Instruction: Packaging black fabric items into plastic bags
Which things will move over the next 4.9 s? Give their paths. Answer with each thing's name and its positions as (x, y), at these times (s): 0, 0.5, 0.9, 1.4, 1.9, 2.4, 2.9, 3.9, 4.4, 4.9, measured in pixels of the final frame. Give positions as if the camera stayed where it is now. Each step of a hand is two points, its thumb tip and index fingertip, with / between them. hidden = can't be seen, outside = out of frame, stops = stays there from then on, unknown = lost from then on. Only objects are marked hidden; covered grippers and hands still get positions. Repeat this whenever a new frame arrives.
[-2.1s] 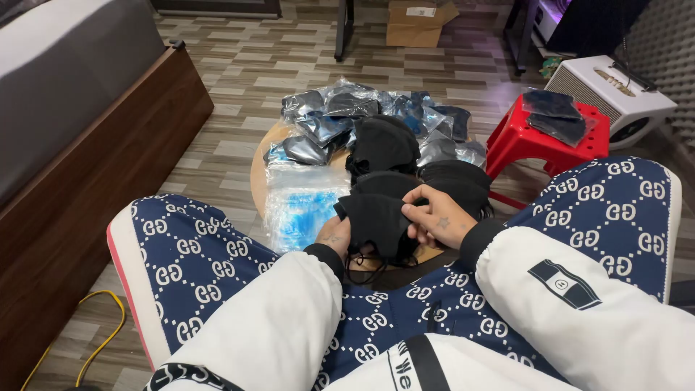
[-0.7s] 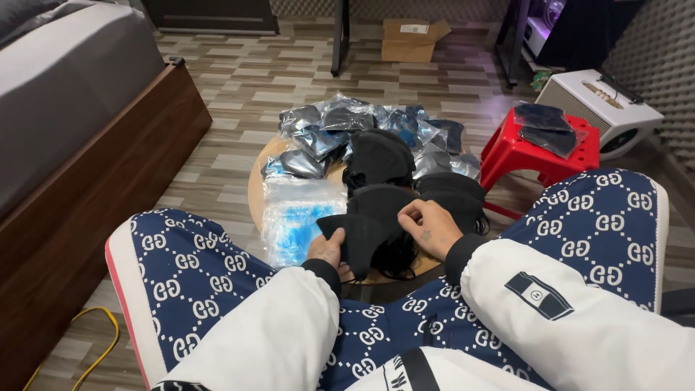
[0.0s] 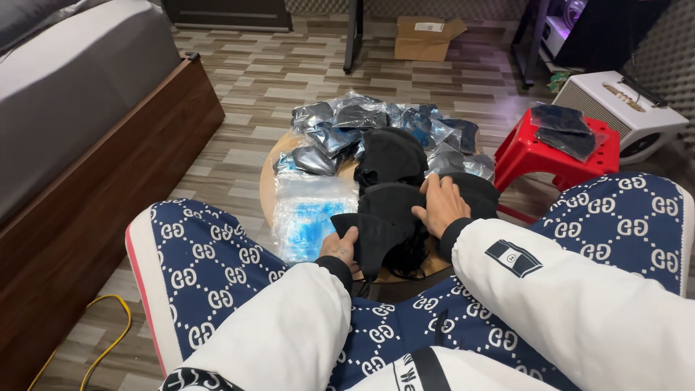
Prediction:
stack of black fabric masks: (369, 238) (371, 238) (371, 238) (355, 227) (372, 236) (379, 234) (381, 233) (367, 237) (356, 231) (371, 238)
black fabric mask: (393, 205) (393, 205) (397, 203) (434, 204) (385, 232) (387, 235) (386, 233) hidden hidden hidden
black fabric mask: hidden hidden hidden hidden (394, 194) (394, 194) (394, 194) (399, 203) (419, 198) (377, 231)
left hand: (359, 227)/(343, 236) (360, 224)/(346, 233) (359, 224)/(346, 233) (343, 216)/(332, 225) (373, 221)/(366, 223) (370, 203)/(363, 220) (344, 195)/(367, 193) (353, 225)/(336, 237) (344, 218)/(328, 232) (374, 223)/(365, 227)
right hand: (414, 212)/(427, 191) (416, 208)/(428, 193) (419, 207)/(430, 188) (454, 180)/(455, 177) (405, 221)/(407, 216) (402, 218)/(402, 214) (396, 215)/(391, 223) (429, 201)/(431, 190) (448, 185)/(446, 180) (407, 222)/(405, 219)

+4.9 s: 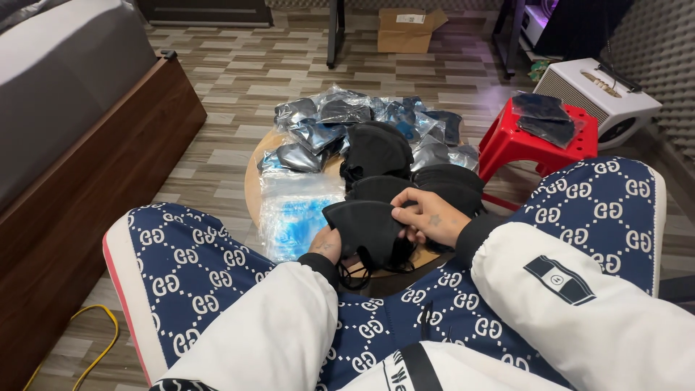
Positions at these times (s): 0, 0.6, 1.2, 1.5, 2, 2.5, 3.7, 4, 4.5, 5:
stack of black fabric masks: (359, 232) (371, 231) (373, 227) (375, 226) (357, 228) (357, 225) (365, 229) (372, 229) stops
black fabric mask: (380, 187) (380, 187) (380, 187) (380, 187) (380, 187) (380, 187) (371, 221) (375, 221) (372, 223) (373, 227)
left hand: (362, 217)/(353, 222) (363, 197)/(353, 218) (331, 191)/(350, 185) (357, 191)/(353, 218) (343, 213)/(332, 221) (340, 211)/(327, 221) (354, 210)/(346, 212) (359, 202)/(351, 212) (333, 194)/(349, 188) (385, 208)/(371, 218)
right hand: (394, 214)/(392, 211) (396, 213)/(396, 221) (391, 211)/(385, 218) (385, 204)/(381, 211) (402, 207)/(400, 200) (402, 200)/(404, 191) (396, 213)/(399, 212) (398, 214)/(400, 210) (390, 210)/(386, 214) (384, 211)/(382, 214)

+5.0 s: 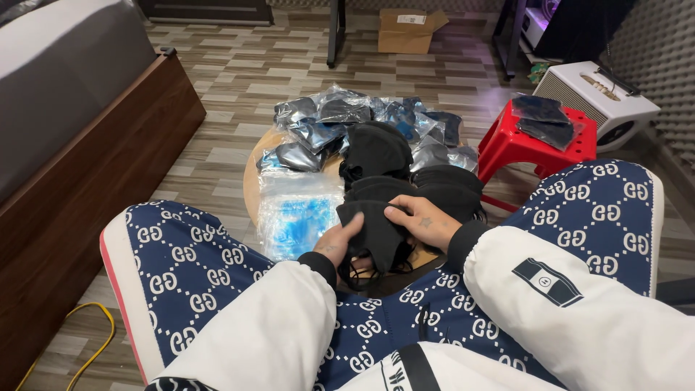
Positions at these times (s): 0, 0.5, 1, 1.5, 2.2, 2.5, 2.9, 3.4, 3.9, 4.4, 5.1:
stack of black fabric masks: (375, 230) (354, 229) (353, 228) (341, 223) (364, 230) (372, 228) (374, 227) (376, 231) (353, 230) (350, 228) (344, 223)
black fabric mask: (380, 187) (380, 187) (384, 195) (411, 201) (374, 221) (376, 224) (375, 225) (376, 229) hidden hidden hidden
black fabric mask: hidden hidden hidden hidden hidden hidden (380, 191) (380, 191) (380, 191) (380, 191) (408, 187)
left hand: (386, 209)/(372, 219) (344, 221)/(330, 228) (340, 219)/(325, 228) (329, 214)/(316, 223) (366, 210)/(358, 213) (364, 191)/(357, 219) (334, 191)/(348, 186) (359, 195)/(364, 211) (336, 215)/(323, 223) (332, 215)/(315, 224) (325, 213)/(312, 221)
right hand: (385, 211)/(383, 215) (400, 218)/(400, 207) (416, 195)/(419, 180) (438, 187)/(437, 182) (398, 209)/(401, 206) (399, 211)/(403, 206) (395, 210)/(390, 215) (388, 211)/(384, 217) (398, 212)/(397, 205) (409, 197)/(410, 186) (436, 173)/(434, 166)

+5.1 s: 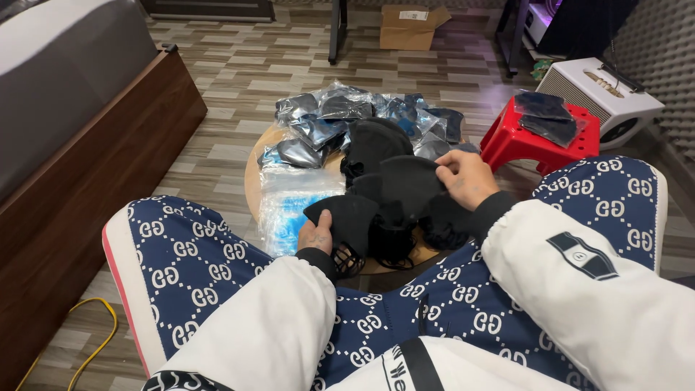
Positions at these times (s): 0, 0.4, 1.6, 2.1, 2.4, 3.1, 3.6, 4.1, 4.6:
stack of black fabric masks: (345, 220) (360, 230) (375, 224) (366, 230) (353, 228) (352, 227) (342, 220) (364, 228) (372, 228)
black fabric mask: (409, 185) (371, 222) (376, 221) (366, 228) hidden hidden hidden hidden hidden
black fabric mask: hidden hidden (381, 187) (381, 187) (381, 187) (387, 194) (412, 194) (373, 220) (377, 224)
left hand: (326, 210)/(313, 219) (356, 205)/(344, 208) (333, 190)/(354, 183) (363, 213)/(346, 224) (339, 214)/(323, 225) (335, 215)/(321, 224) (325, 210)/(311, 221) (358, 207)/(351, 209) (360, 195)/(354, 212)
right hand: (438, 170)/(436, 164) (398, 207)/(395, 200) (390, 204)/(385, 216) (387, 209)/(388, 210) (397, 215)/(397, 205) (421, 192)/(423, 183) (440, 174)/(441, 173) (400, 203)/(402, 200) (394, 209)/(397, 199)

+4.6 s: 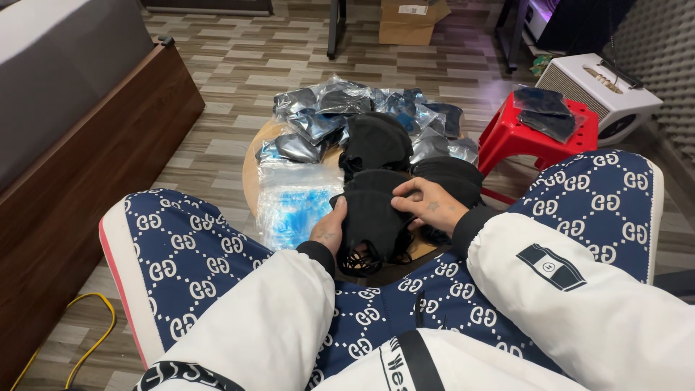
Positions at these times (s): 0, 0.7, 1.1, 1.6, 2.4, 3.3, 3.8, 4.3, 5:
stack of black fabric masks: (369, 223) (370, 218) (355, 221) (354, 221) (345, 218) (365, 224) (373, 221) (371, 220) (351, 221)
black fabric mask: hidden (379, 184) (379, 184) (379, 184) (398, 182) (375, 215) (375, 218) (371, 218) hidden
left hand: (358, 189)/(352, 206) (334, 179)/(355, 178) (342, 208)/(328, 214) (337, 207)/(320, 214) (328, 206)/(312, 214) (371, 197)/(361, 201) (366, 192)/(357, 204) (334, 181)/(351, 177) (341, 210)/(327, 217)
right hand: (391, 204)/(394, 194) (385, 196)/(380, 204) (395, 201)/(397, 197) (391, 211)/(393, 200) (427, 166)/(426, 162) (400, 204)/(403, 202) (394, 199)/(394, 201) (391, 201)/(385, 210) (396, 206)/(398, 202)

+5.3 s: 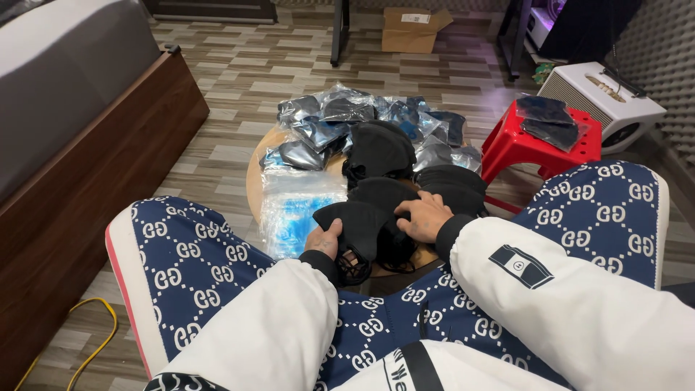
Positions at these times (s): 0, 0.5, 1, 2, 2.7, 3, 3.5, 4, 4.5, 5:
stack of black fabric masks: (354, 227) (353, 227) (348, 223) (374, 239) (379, 230) (378, 237) (355, 231) (352, 229) (350, 229) (363, 234)
black fabric mask: (382, 195) (386, 200) (405, 208) (381, 231) (380, 228) (379, 234) hidden hidden hidden hidden
black fabric mask: hidden hidden hidden hidden (384, 194) (384, 194) (384, 194) (384, 194) (400, 192) (374, 222)
left hand: (339, 216)/(324, 223) (337, 215)/(321, 222) (344, 211)/(328, 220) (370, 202)/(362, 225) (345, 193)/(365, 194) (387, 214)/(373, 225) (344, 217)/(328, 225) (337, 217)/(321, 225) (332, 218)/(316, 228) (354, 211)/(343, 213)
right hand: (398, 221)/(396, 212) (413, 198)/(413, 183) (435, 195)/(432, 189) (402, 221)/(405, 214) (395, 215)/(389, 228) (392, 213)/(390, 222) (401, 226)/(401, 216) (407, 211)/(412, 201) (425, 180)/(428, 174) (403, 212)/(401, 205)

